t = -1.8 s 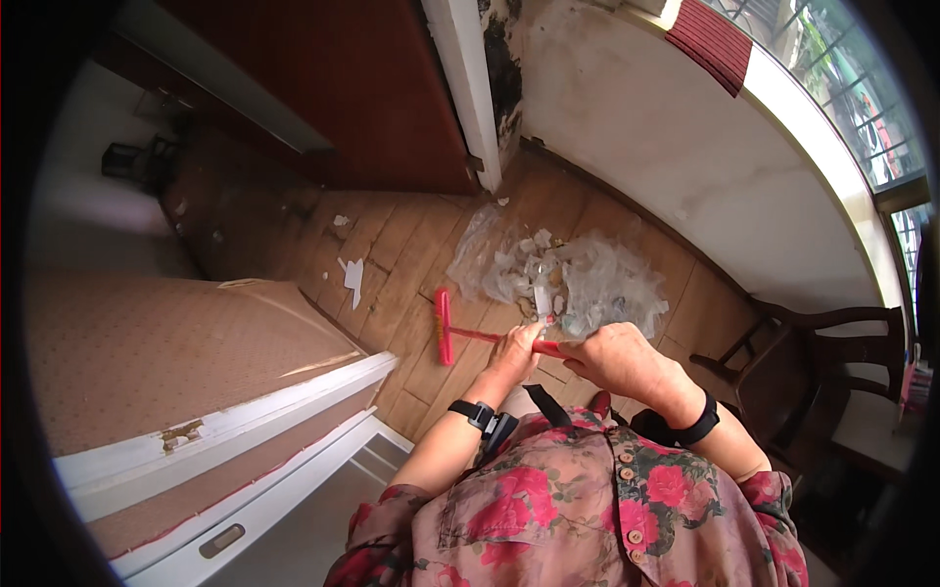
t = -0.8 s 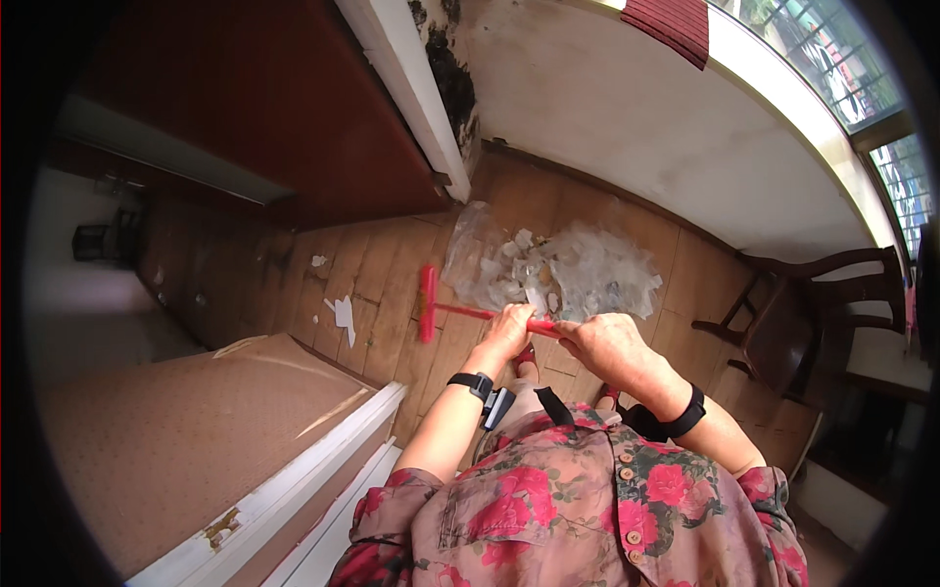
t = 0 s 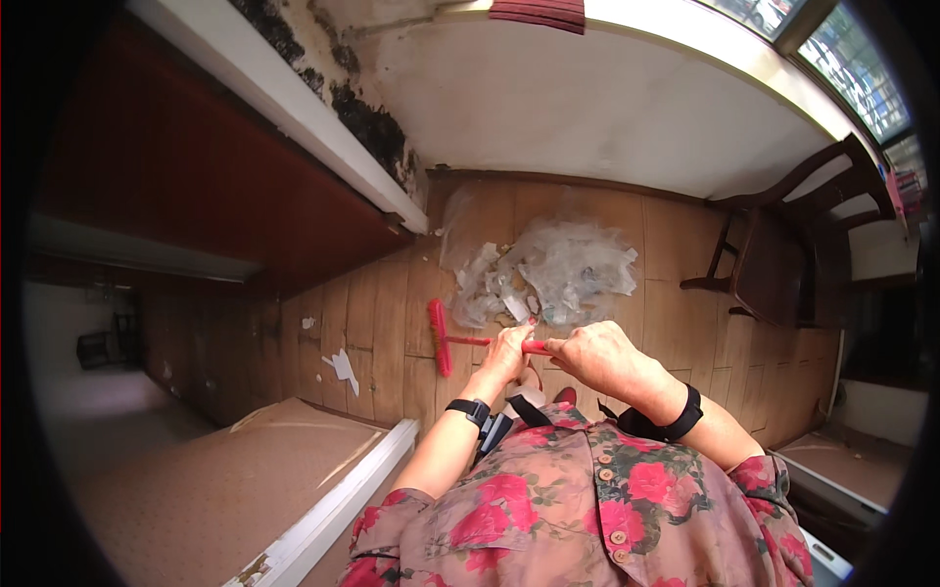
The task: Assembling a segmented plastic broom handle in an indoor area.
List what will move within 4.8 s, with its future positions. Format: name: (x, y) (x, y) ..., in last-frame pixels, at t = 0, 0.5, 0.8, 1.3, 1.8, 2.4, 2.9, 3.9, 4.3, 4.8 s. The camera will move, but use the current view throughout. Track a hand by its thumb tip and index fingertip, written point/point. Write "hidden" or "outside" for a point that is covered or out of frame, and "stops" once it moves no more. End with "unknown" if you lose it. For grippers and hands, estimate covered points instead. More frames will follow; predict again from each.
red plastic broom: (492, 342) (540, 359) (642, 399) (659, 419) (653, 370) (626, 355) (590, 351) (638, 323) (661, 287) (650, 253)
pile of clear plastic and paper litter: (546, 270) (546, 270) (546, 270) (546, 270) (566, 280) (588, 280) (593, 272) (661, 263) (667, 243) (619, 235)
left hand: (528, 344)/(531, 329) (569, 364)/(575, 344) (661, 413)/(676, 398) (651, 434)/(657, 425) (652, 403)/(658, 393) (624, 370)/(621, 372) (585, 359)/(585, 358) (622, 325)/(614, 316) (663, 299)/(657, 288) (628, 257)/(614, 257)
right hand: (555, 364)/(540, 344) (619, 405)/(629, 355) (618, 416)/(646, 378) (629, 413)/(630, 410) (607, 366)/(603, 367) (568, 342)/(568, 344) (536, 335)/(541, 341) (599, 318)/(600, 320) (611, 299)/(615, 296) (618, 259)/(617, 264)

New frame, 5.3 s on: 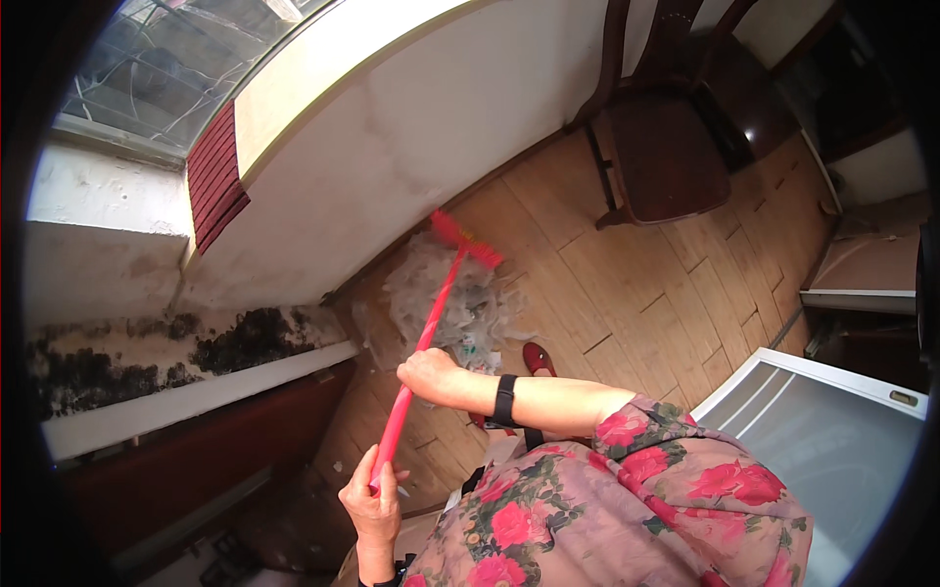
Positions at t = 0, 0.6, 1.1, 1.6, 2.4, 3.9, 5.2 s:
red plastic broom: (427, 338) (453, 351) (483, 378) (435, 416) (418, 449) (485, 400) (376, 337)
pile of clear plastic and paper litter: (445, 301) (447, 309) (434, 328) (417, 354) (412, 378) (384, 380) (392, 308)
left hand: (382, 462)/(376, 446) (390, 443)/(390, 433) (428, 465)/(420, 451) (390, 495)/(385, 483) (376, 525)/(369, 517) (427, 465)/(423, 457) (347, 439)/(337, 428)
right hand: (412, 382)/(417, 380) (429, 383)/(433, 381) (465, 394)/(470, 390) (429, 422)/(432, 418) (403, 446)/(410, 441) (470, 400)/(478, 394) (372, 375)/(379, 371)

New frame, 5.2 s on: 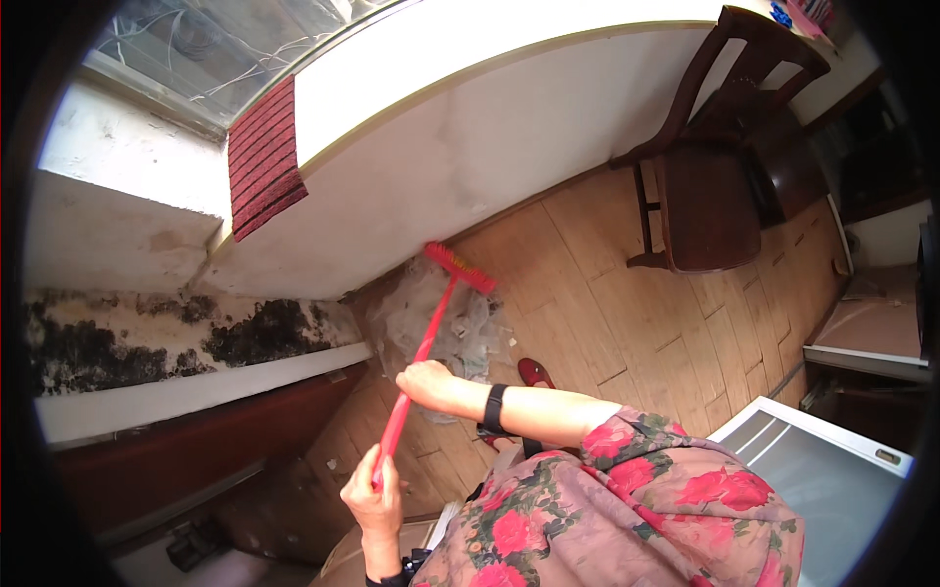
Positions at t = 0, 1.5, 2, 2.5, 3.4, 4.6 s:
red plastic broom: (421, 357) (462, 423) (432, 477) (448, 547) (461, 514) (357, 393)
pile of clear plastic and paper litter: (435, 326) (421, 352) (410, 371) (410, 383) (410, 383) (365, 359)
left hand: (389, 461)/(378, 448) (425, 495)/(417, 486) (454, 537)/(431, 528) (461, 559)/(440, 552) (475, 472)/(475, 472) (375, 343)/(376, 345)
right hand: (407, 391)/(414, 388) (458, 434)/(462, 427) (439, 488)/(441, 482) (460, 559)/(456, 552) (465, 489)/(468, 485) (359, 379)/(360, 373)

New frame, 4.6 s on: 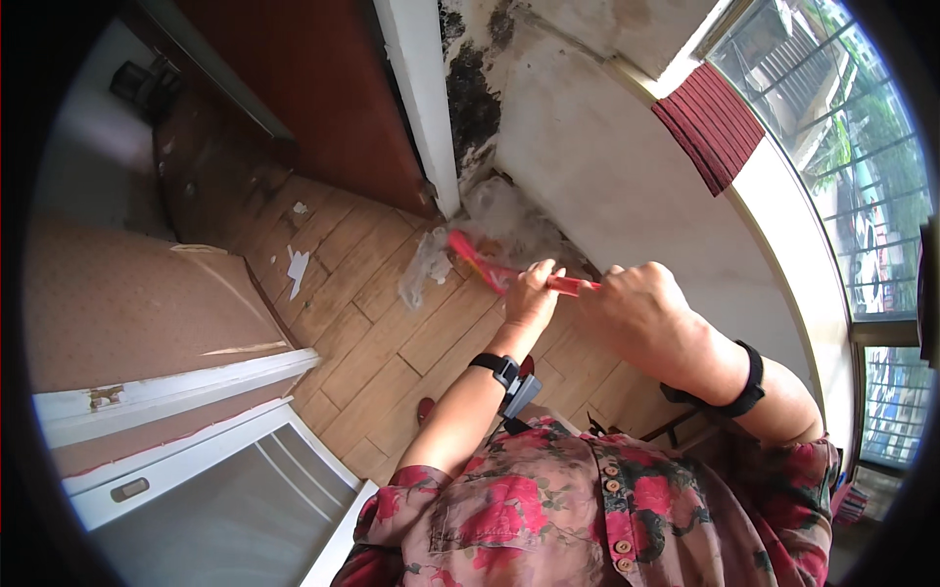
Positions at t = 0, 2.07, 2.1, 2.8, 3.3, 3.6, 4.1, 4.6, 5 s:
red plastic broom: (523, 276) (495, 251) (504, 252) (526, 260) (551, 252) (573, 262) (569, 322) (555, 337) (553, 336)
pile of clear plastic and paper litter: (492, 238) (514, 220) (517, 222) (529, 215) (544, 219) (554, 217) (564, 244) (564, 244) (602, 242)
left hand: (562, 270)/(553, 268) (507, 283)/(508, 275) (515, 285)/(517, 277) (539, 289)/(538, 283) (559, 272)/(560, 260) (585, 281)/(581, 277) (570, 336)/(571, 325) (552, 345)/(551, 341) (554, 265)/(544, 260)
right hand: (611, 314)/(614, 311) (556, 279)/(558, 269) (564, 279)/(565, 270) (605, 317)/(605, 293) (617, 292)/(617, 284) (650, 336)/(647, 308) (662, 396)/(654, 368) (621, 345)/(626, 348) (591, 267)/(587, 267)

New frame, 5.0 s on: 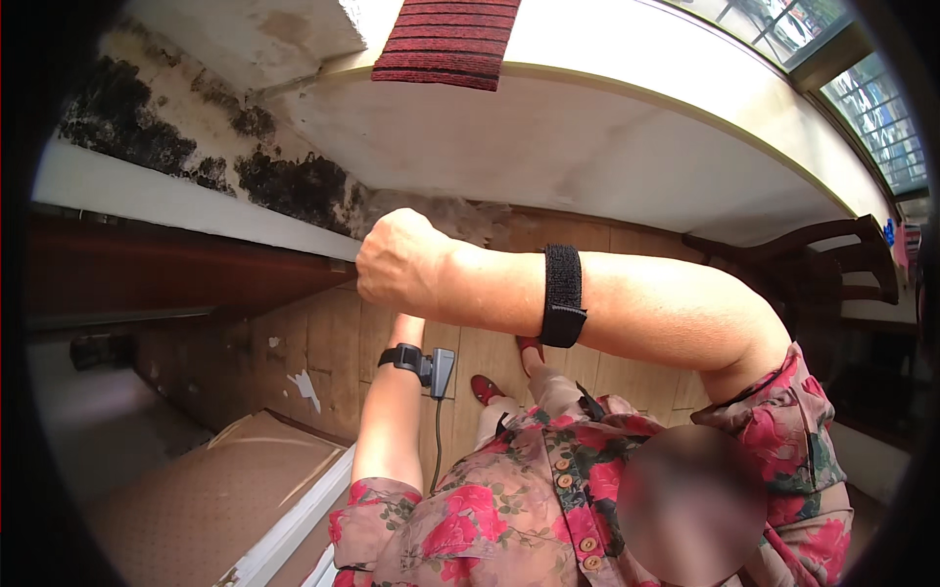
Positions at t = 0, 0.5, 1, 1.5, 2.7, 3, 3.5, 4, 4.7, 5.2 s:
red plastic broom: (436, 351) (388, 381) (310, 428) (350, 427) (401, 272) (408, 283) (485, 269) (416, 284) (393, 378) (289, 461)
pile of clear plastic and paper litter: (448, 217) hidden hidden hidden (394, 212) (398, 205) (396, 204) (403, 233) (404, 241) (404, 241)
left hand: (435, 266)/(426, 267) (399, 275)/(383, 264) (411, 336)/(385, 310) (413, 385)/(383, 344) (345, 271)/(357, 270) (353, 296)/(364, 298) (428, 280)/(433, 275) (352, 324)/(359, 316) (356, 413)/(355, 401) (292, 442)/(286, 441)
right hand: (407, 280)/(407, 281) (379, 346)/(376, 352) (309, 511)/(316, 494) (355, 477)/(350, 453) (400, 288)/(402, 286) (407, 306)/(411, 302) (484, 285)/(491, 284) (420, 303)/(425, 306) (406, 381)/(416, 375) (311, 458)/(290, 439)

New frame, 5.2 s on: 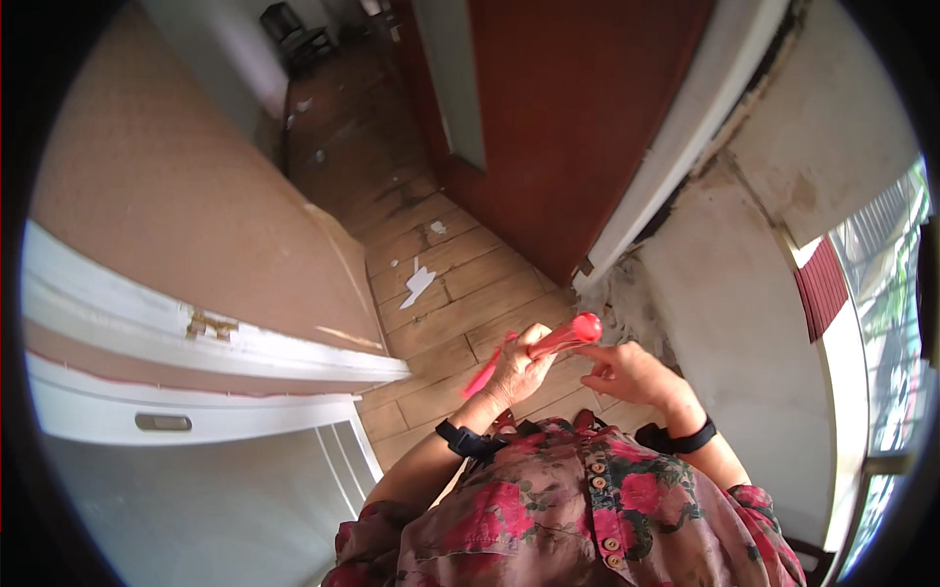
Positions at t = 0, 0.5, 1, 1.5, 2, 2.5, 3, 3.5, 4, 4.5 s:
red plastic broom: (521, 352) (451, 406) (436, 381) (416, 262) (426, 239) (409, 186) (379, 192) (377, 173) (391, 154) (455, 191)
large torn white paper scrap: (419, 282) (419, 282) (419, 282) (419, 282) (415, 268) (412, 262) (403, 208) stops
left hand: (557, 349)/(554, 342) (498, 392)/(494, 392) (465, 363)/(462, 361) (443, 263)/(437, 258) (450, 235)/(441, 228) (428, 187)/(423, 180) (399, 192)/(400, 190) (407, 185)/(401, 169) (429, 162)/(426, 156) (477, 189)/(477, 181)
right hand: (586, 385)/(576, 351) (465, 396)/(471, 389) (431, 355)/(436, 357) (408, 238)/(404, 239) (421, 209)/(421, 214) (424, 172)/(415, 172) (373, 159)/(375, 166) (381, 147)/(378, 150) (406, 138)/(399, 135) (445, 149)/(437, 143)

